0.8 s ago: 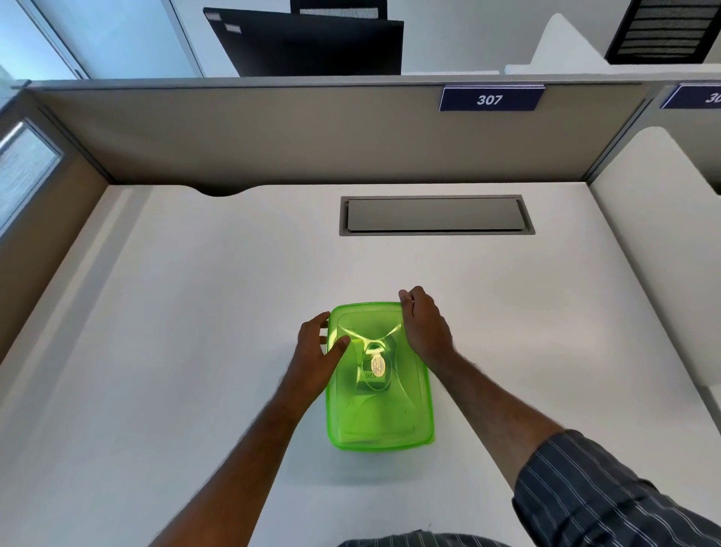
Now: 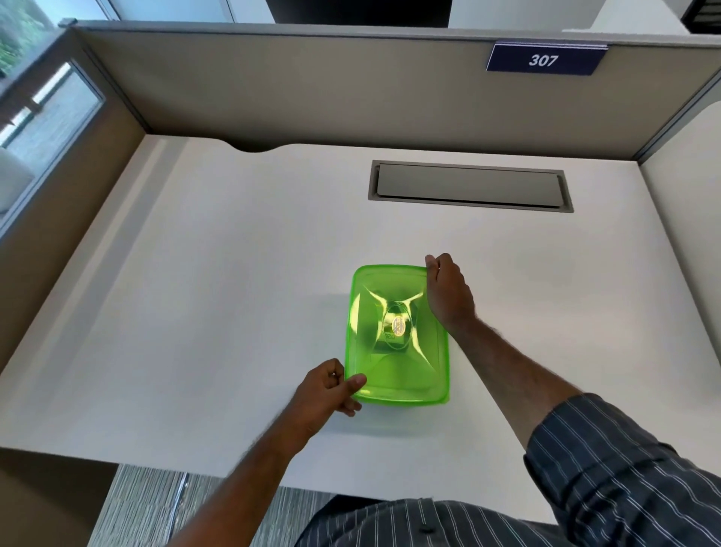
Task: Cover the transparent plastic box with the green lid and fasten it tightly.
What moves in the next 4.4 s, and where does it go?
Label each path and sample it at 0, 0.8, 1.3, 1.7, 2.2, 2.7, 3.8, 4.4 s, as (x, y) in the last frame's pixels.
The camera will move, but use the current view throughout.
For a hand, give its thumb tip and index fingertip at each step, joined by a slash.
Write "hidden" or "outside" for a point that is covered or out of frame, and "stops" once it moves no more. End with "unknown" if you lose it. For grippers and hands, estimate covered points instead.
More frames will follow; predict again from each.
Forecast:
left hand: (362, 378)/(341, 385) (363, 378)/(337, 387) (372, 382)/(349, 396) (403, 403)/(394, 423) (441, 409)/(442, 428) (431, 298)/(429, 285) (449, 292)/(438, 294) (339, 303)/(336, 296)
right hand: (430, 258)/(434, 274) (428, 274)/(438, 286) (436, 355)/(456, 367) (446, 327)/(444, 332) (438, 296)/(435, 302) (450, 282)/(458, 302) (457, 285)/(460, 300) (457, 286)/(465, 307)

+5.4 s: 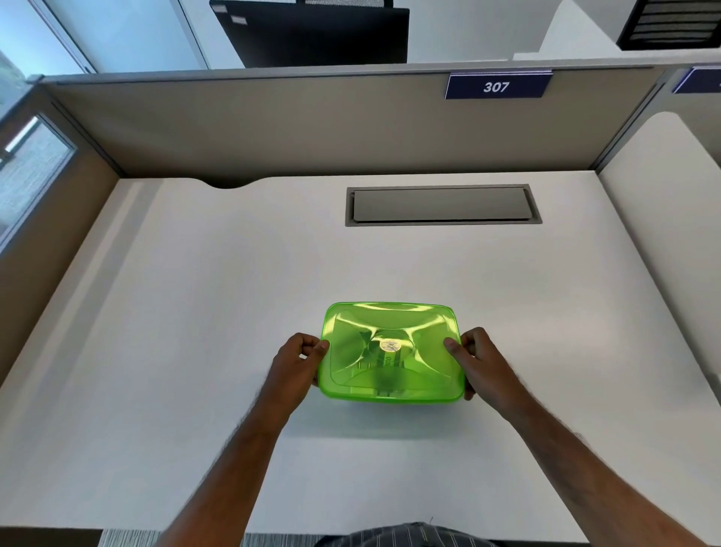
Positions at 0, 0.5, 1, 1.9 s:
transparent plastic box with green lid: (391, 353) (393, 285) (387, 245) (387, 231)
left hand: (322, 340)/(321, 346) (329, 278)/(327, 284) (332, 244)/(330, 244) (333, 227)/(330, 221)
right hand: (447, 338)/(461, 348) (445, 275)/(454, 280) (436, 242)/(437, 236) (434, 225)/(436, 218)

